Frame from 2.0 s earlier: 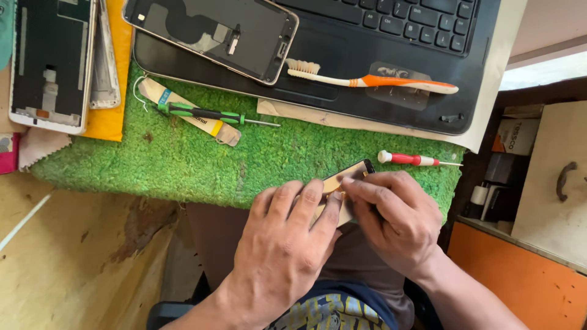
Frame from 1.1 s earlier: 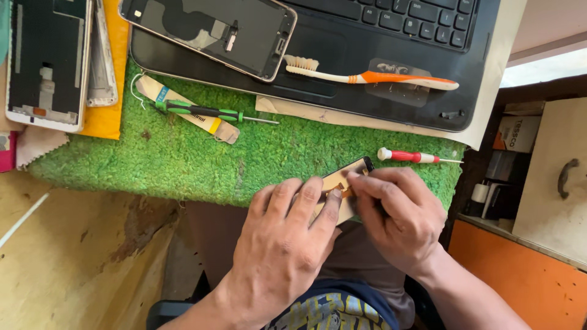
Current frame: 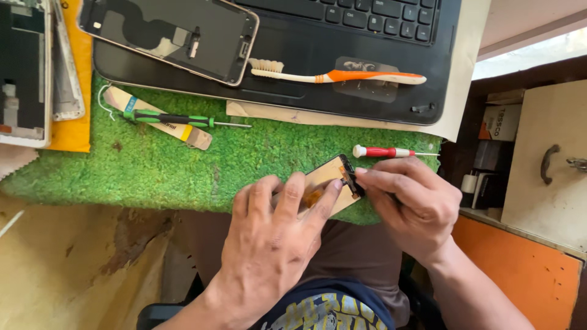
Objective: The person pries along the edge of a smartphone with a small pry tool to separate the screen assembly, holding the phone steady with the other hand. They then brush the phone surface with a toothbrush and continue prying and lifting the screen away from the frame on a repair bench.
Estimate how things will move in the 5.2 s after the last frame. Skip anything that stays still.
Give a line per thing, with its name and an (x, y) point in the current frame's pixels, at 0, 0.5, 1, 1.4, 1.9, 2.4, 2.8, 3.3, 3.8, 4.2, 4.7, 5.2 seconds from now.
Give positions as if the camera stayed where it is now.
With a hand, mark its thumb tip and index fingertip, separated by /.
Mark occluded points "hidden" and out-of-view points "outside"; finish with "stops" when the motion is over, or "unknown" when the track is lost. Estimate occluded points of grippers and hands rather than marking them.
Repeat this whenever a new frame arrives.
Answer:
phone screen assembly with orange flex cable: (316, 191) (319, 202) (318, 218) (320, 211) (317, 209) (313, 206) (313, 204) (313, 206) (313, 205) (312, 205) (313, 211) (307, 207)
flat metal pry tool with blue end: (376, 182) (372, 175) (363, 182) stops
small black tape strip: (421, 108) (421, 108) (421, 108) (421, 108) (421, 108) (421, 108) (421, 108) (421, 108) (421, 108) (421, 108) (419, 114) (378, 186)
left hand: (313, 221)/(340, 183) (329, 248)/(324, 182) (312, 229)/(307, 224) (333, 252)/(337, 205) (313, 237)/(325, 203) (312, 235)/(322, 202) (311, 234)/(321, 200) (312, 236)/(324, 202) (314, 235)/(324, 201) (313, 237)/(325, 202) (314, 239)/(325, 206) (305, 237)/(320, 204)
right hand: (365, 178)/(365, 169) (371, 176)/(381, 169) (365, 205)/(367, 196) (364, 207)/(365, 195) (450, 136)/(451, 118) (440, 136)/(449, 113) (455, 128)/(460, 112) (456, 102)/(460, 107) (450, 102)/(459, 108) (447, 116)/(454, 120) (440, 123)/(452, 125) (397, 192)/(401, 187)

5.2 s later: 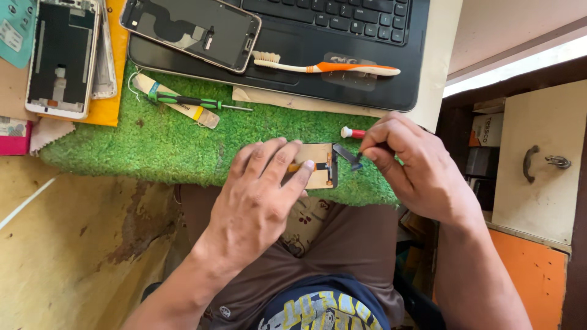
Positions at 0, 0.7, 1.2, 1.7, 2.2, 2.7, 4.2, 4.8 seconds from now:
phone screen assembly with orange flex cable: (295, 166) (283, 160) stops
small black tape strip: (359, 158) (326, 166) (326, 163) (324, 161) (325, 157) stops
left hand: (293, 192)/(306, 163) (300, 196)/(312, 164) (298, 197)/(312, 163) (297, 196)/(316, 161) (301, 199)/(319, 162) (303, 198)/(318, 164) (305, 197)/(315, 163) (305, 197)/(313, 166)
right hand: (368, 149)/(371, 145) (336, 162)/(338, 154) (339, 156)/(334, 149) (334, 155)/(333, 149) (332, 155)/(333, 148) (334, 149)/(337, 144) (347, 161)/(331, 147) (346, 169)/(331, 156)

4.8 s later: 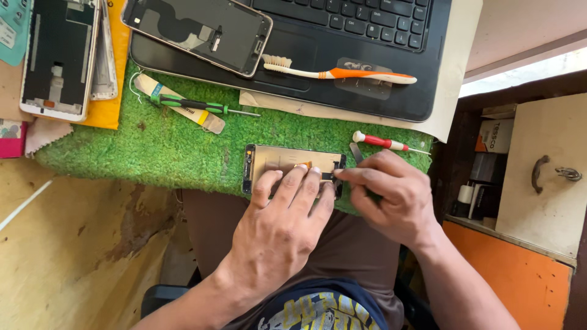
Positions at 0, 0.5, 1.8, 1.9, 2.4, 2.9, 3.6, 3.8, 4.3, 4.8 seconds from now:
small black tape strip: (338, 168) (338, 169) (335, 179) (335, 179) (334, 175) (334, 175) (333, 174) (334, 175) (332, 181) (349, 148)
right hand: (358, 183)/(344, 170) (355, 190)/(342, 180) (350, 175)/(346, 171) (349, 174)/(347, 169) (337, 181)/(342, 173) (339, 180)/(345, 173) (335, 177)/(345, 171) (341, 176)/(346, 170) (337, 179)/(338, 172) (357, 152)/(361, 151)

